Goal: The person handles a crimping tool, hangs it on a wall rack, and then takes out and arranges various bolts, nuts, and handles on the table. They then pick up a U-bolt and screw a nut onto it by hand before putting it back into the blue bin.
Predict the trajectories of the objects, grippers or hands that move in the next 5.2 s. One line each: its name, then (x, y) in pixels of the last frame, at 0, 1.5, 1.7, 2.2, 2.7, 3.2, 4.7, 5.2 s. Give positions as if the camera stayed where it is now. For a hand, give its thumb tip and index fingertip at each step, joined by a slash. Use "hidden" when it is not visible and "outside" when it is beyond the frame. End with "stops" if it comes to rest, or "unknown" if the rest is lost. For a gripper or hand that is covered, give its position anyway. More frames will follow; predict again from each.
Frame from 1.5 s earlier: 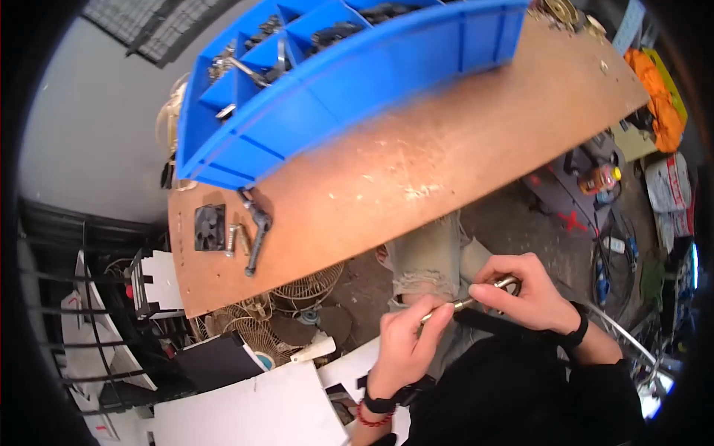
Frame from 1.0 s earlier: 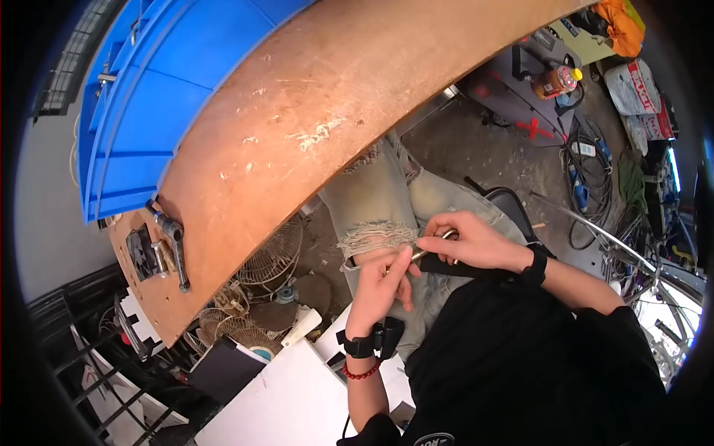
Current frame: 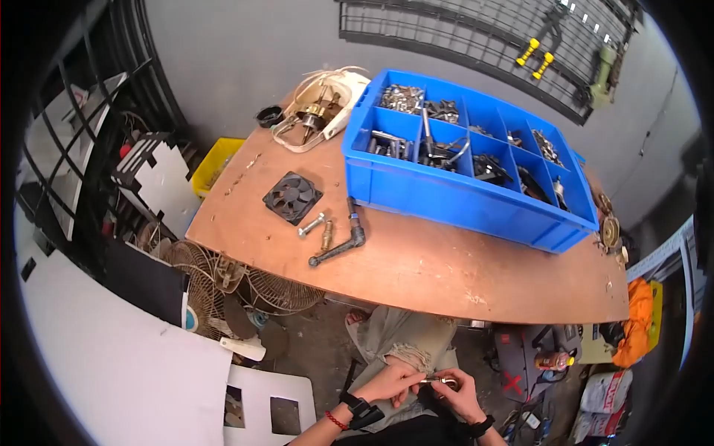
metal hook bolt with nut: (437, 380) outside outside outside outside outside outside outside
left hand: (423, 375)/(414, 392) outside outside outside outside outside stops
right hand: (434, 384)/(436, 378) outside outside outside outside outside outside outside

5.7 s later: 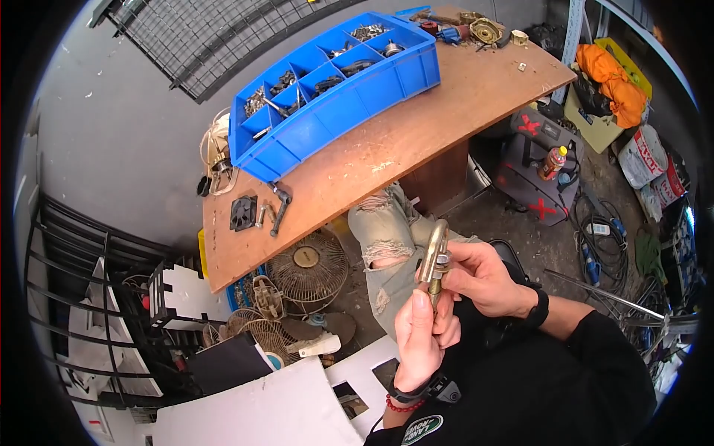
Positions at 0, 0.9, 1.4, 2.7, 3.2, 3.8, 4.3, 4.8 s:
metal hook bolt with nut: (435, 265) (436, 258) (425, 259) (447, 288) (448, 289) (447, 288) (446, 293) (444, 294)
left hand: (413, 290)/(447, 307) (410, 293)/(439, 314) (407, 297)/(437, 313) (430, 297)/(457, 283) (432, 300)/(449, 283) (442, 299)/(458, 288) (435, 297)/(456, 288) (446, 295)/(451, 287)
right hand: (438, 278)/(416, 265) (432, 281)/(419, 260) (452, 264)/(428, 239) (450, 272)/(462, 277) (452, 272)/(462, 278) stops

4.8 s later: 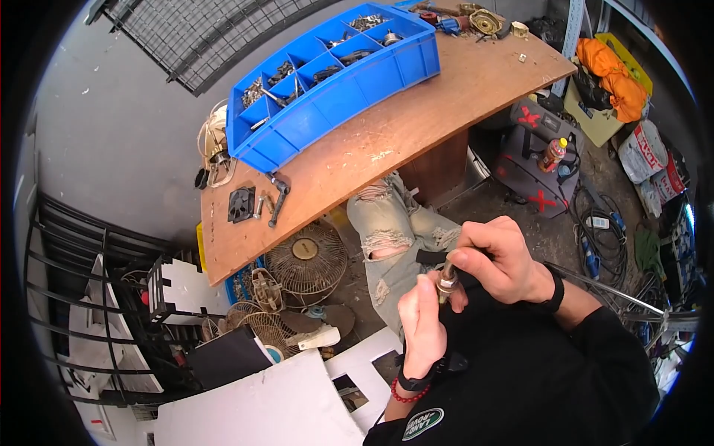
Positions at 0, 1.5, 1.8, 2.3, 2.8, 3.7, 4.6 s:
metal hook bolt with nut: (446, 282) (448, 289) (449, 278) (447, 275) (448, 275) (446, 297) (452, 273)
left hand: (449, 283)/(453, 275) (425, 281)/(457, 280) (445, 281)/(454, 271) (437, 278)/(456, 273) (424, 278)/(451, 268) (423, 287)/(467, 295) (434, 278)/(455, 264)

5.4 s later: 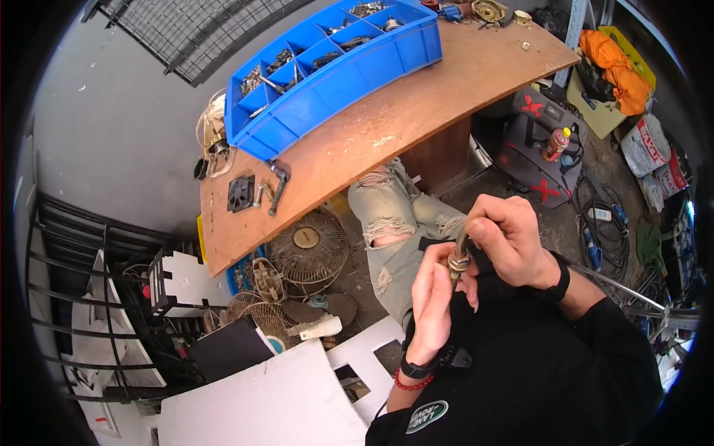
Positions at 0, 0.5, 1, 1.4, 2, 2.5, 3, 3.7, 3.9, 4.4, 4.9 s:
metal hook bolt with nut: (459, 261) (461, 255) (461, 257) (460, 262) (459, 258) (459, 258) (454, 285) (459, 261) (459, 266) (460, 258) (460, 259)
left hand: (435, 261)/(470, 259) (440, 266)/(464, 247) (435, 265)/(468, 254) (439, 268)/(467, 251) (445, 266)/(469, 259) (456, 266)/(461, 245) (428, 262)/(472, 274) (442, 267)/(464, 254) (438, 269)/(468, 264) (437, 265)/(467, 254) (436, 264)/(467, 257)
right hand: (467, 224)/(471, 236) (469, 219)/(474, 234) (469, 221)/(472, 235) (468, 222)/(471, 238) (466, 223)/(470, 239) (465, 225)/(469, 238) (458, 249)/(460, 256) (464, 236)/(466, 246) (462, 236)/(464, 245) (468, 223)/(473, 235) (466, 224)/(471, 235)

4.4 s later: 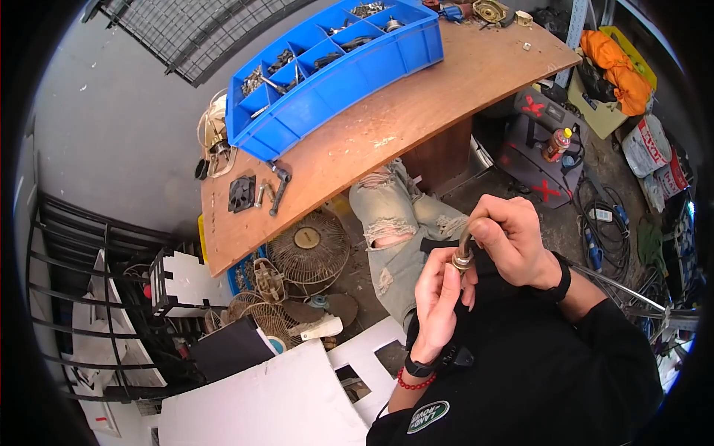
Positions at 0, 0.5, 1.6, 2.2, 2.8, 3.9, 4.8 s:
metal hook bolt with nut: (462, 259) (461, 260) (460, 242) (459, 248) (458, 243) (453, 276) (449, 275)
left hand: (439, 266)/(469, 255) (437, 265)/(469, 258) (446, 251)/(470, 246) (439, 249)/(471, 253) (440, 252)/(460, 237) (437, 255)/(461, 288) (433, 262)/(462, 286)
right hand: (469, 224)/(474, 236) (468, 225)/(473, 236) (461, 193)/(471, 222) (460, 196)/(470, 223) (463, 200)/(471, 228) (454, 239)/(459, 250) (450, 246)/(461, 262)

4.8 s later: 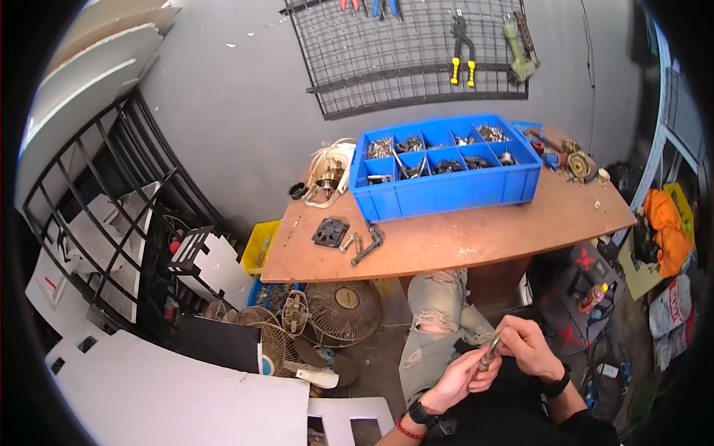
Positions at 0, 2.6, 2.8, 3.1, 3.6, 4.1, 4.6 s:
metal hook bolt with nut: (489, 353) hidden hidden (453, 237) (451, 135) (443, 144) (440, 143)

